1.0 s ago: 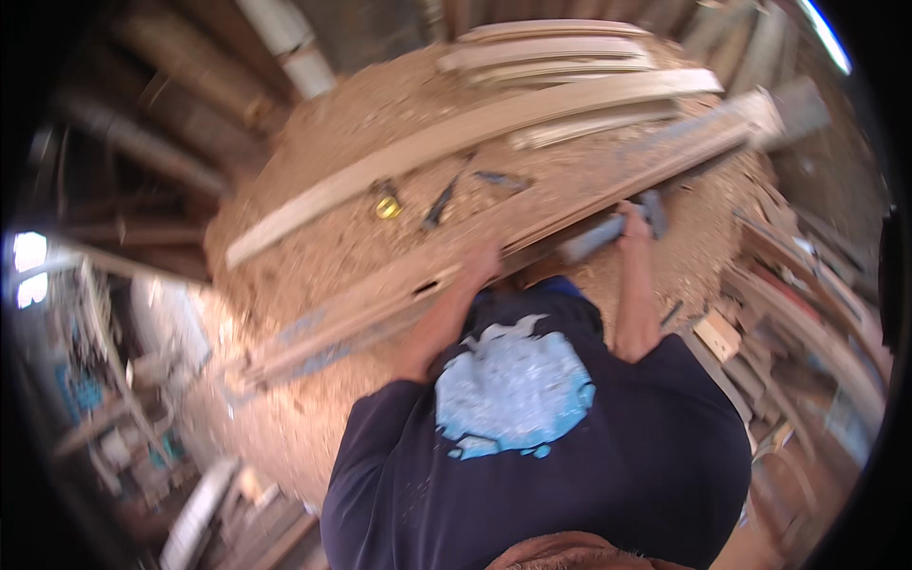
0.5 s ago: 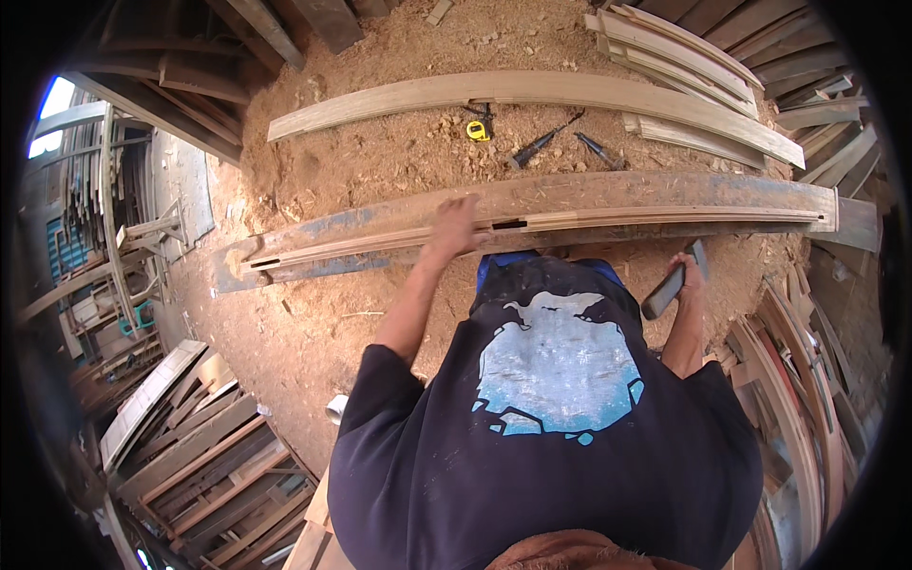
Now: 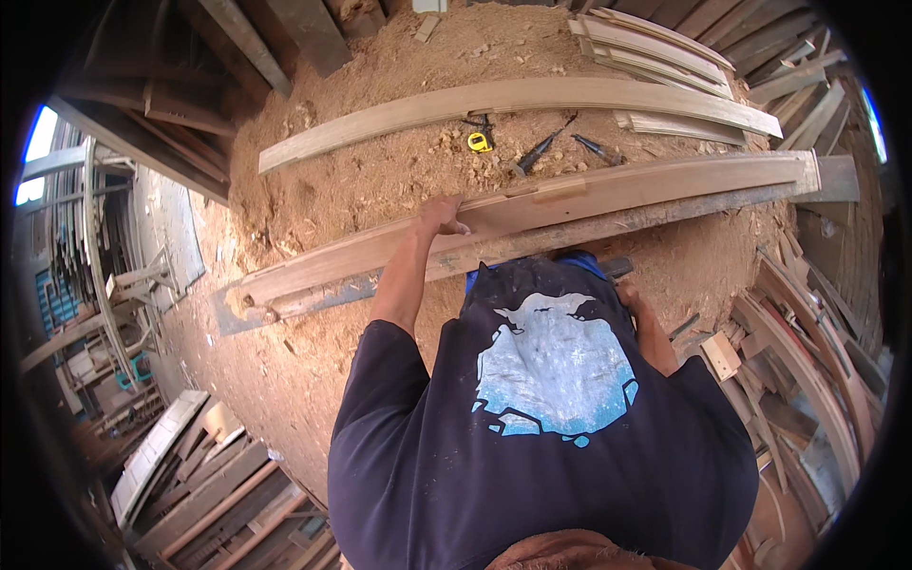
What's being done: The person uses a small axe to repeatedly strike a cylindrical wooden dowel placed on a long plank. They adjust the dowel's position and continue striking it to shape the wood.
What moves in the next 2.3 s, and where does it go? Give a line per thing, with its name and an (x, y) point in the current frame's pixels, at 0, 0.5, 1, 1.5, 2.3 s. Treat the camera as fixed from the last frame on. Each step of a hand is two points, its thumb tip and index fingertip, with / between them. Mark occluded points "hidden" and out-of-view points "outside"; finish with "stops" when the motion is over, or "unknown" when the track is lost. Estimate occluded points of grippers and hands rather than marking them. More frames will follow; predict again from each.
small axe: (617, 269) (606, 282) (603, 286) (605, 285) (607, 272)
left hand: (464, 232)/(458, 202) (466, 229)/(459, 197) (463, 227)/(458, 193) (462, 228)/(456, 194) (497, 232)/(501, 223)
right hand: (605, 292)/(609, 290) (598, 307)/(601, 307) (601, 310)/(603, 314) (600, 310)/(602, 313) (597, 293)/(599, 291)

